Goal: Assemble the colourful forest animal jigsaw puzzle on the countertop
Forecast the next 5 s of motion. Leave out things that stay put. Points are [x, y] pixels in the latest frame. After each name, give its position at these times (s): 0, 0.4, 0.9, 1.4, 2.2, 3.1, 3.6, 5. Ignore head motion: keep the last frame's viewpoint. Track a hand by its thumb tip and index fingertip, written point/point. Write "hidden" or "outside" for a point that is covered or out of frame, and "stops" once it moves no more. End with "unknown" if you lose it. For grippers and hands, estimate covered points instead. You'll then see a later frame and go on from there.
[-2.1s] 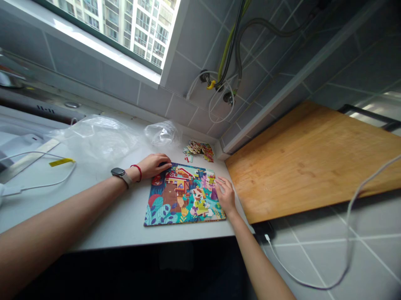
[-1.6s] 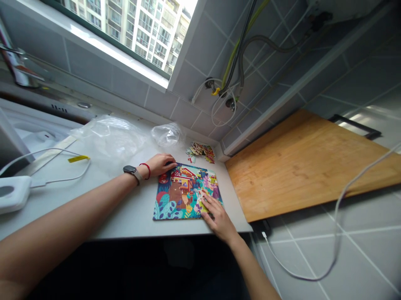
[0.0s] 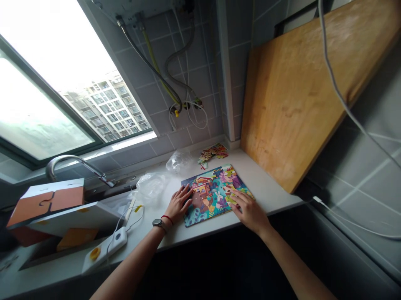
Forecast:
pale green and red corner puzzle piece: [204, 166] [204, 166] [204, 166] [204, 166] [204, 167] [194, 177] [183, 182] [184, 187]
left hand: [190, 199]/[193, 189] [185, 199]/[188, 193] [182, 200]/[186, 193] [183, 199]/[185, 193] [178, 179]/[181, 181] [179, 182]/[182, 182] [179, 183]/[182, 178] [185, 186]/[187, 185]
right hand: [232, 203]/[227, 197] [232, 203]/[227, 197] [231, 203]/[227, 197] [231, 203]/[227, 198] [204, 169]/[208, 164] [192, 175]/[192, 173] [181, 182]/[183, 181] [195, 165]/[198, 167]

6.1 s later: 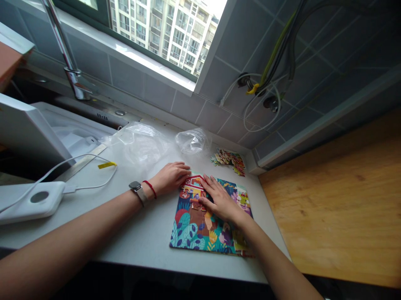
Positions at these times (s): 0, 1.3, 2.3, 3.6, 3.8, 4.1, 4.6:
red barn window puzzle piece: hidden [240, 166] [208, 193] [217, 198] [215, 199] [217, 196] [218, 192]
yellow-green sheep puzzle piece: hidden hidden [199, 195] [188, 173] [188, 176] stops
left hand: [189, 175]/[192, 177] [190, 176]/[193, 173] [203, 196]/[201, 199] [193, 167]/[182, 167] [192, 169]/[182, 170] [191, 171]/[182, 171] [191, 172]/[183, 173]
right hand: [199, 198]/[198, 179] [244, 162]/[239, 157] [215, 195]/[215, 188] [215, 193]/[213, 193] [214, 193]/[212, 193] [216, 190]/[214, 191] [220, 186]/[216, 182]

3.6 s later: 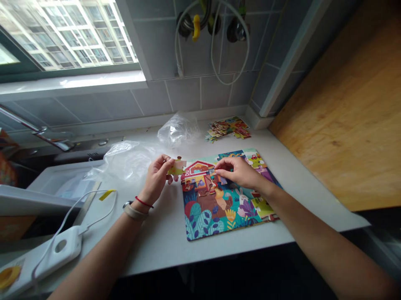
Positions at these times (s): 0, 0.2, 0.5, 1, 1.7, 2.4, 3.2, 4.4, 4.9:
red barn window puzzle piece: [217, 178] [217, 178] [218, 175] [217, 169] [216, 181] [190, 186] [191, 187] stops
right hand: [215, 172]/[215, 172] [216, 172]/[216, 173] [217, 168]/[216, 170] [218, 163]/[214, 160] [215, 179]/[209, 178] [186, 184]/[186, 185] [192, 196]/[187, 183] [193, 195]/[187, 181] [200, 177]/[198, 178]

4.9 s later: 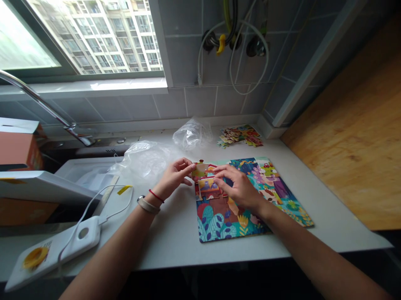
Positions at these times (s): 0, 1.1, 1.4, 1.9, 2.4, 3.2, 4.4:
yellow-green sheep puzzle piece: [199, 171] [261, 152] [249, 157] [231, 178] [230, 180] [205, 212] [205, 207]
left hand: [198, 166]/[191, 170] [192, 160]/[189, 165] [194, 160]/[190, 165] [194, 160]/[190, 166] [195, 161]/[191, 166] [199, 171]/[199, 169] [202, 181]/[204, 175]
right hand: [215, 180]/[212, 181] [267, 147]/[260, 138] [255, 151]/[250, 144] [228, 169]/[226, 171] [228, 170]/[227, 171] [208, 230]/[206, 207] [209, 212]/[203, 195]

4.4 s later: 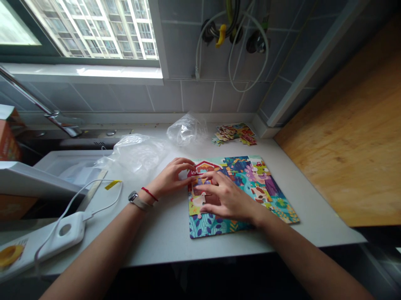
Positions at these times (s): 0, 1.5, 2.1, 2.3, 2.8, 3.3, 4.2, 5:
brown and pink pig corner puzzle piece: hidden [246, 135] [248, 140] [240, 144] [198, 171] [206, 173] [211, 179] [202, 191]
pink pig puzzle piece: hidden hidden hidden hidden [196, 171] [204, 173] [210, 178] [205, 186]
lime green puzzle piece: hidden hidden hidden hidden [197, 166] [192, 169] [184, 162] [188, 164]
left hand: [195, 178]/[197, 172] [189, 166]/[191, 169] [189, 165]/[190, 169] [191, 165]/[191, 166] [198, 173]/[203, 169] [198, 171]/[199, 169] [185, 154]/[185, 160] [187, 156]/[187, 162]
right hand: [200, 209]/[196, 191] [240, 146]/[245, 140] [242, 135]/[244, 137] [235, 141]/[240, 144] [198, 174]/[201, 175] [205, 173]/[208, 168] [209, 175]/[208, 173] [194, 200]/[193, 177]

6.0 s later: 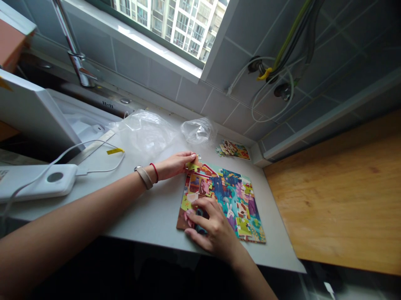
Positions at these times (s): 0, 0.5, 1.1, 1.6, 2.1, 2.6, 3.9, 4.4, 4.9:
pink pig puzzle piece: [205, 187] [205, 187] [205, 188] [201, 221] [205, 217] [209, 217] [204, 219] [213, 222] [208, 220]
right hand: [189, 229]/[186, 216] [189, 229]/[185, 216] [204, 194]/[203, 180] [206, 233]/[200, 211] [201, 229]/[203, 204] [203, 216]/[207, 214] [200, 231]/[200, 210] [214, 214]/[217, 216] [210, 216]/[218, 223]

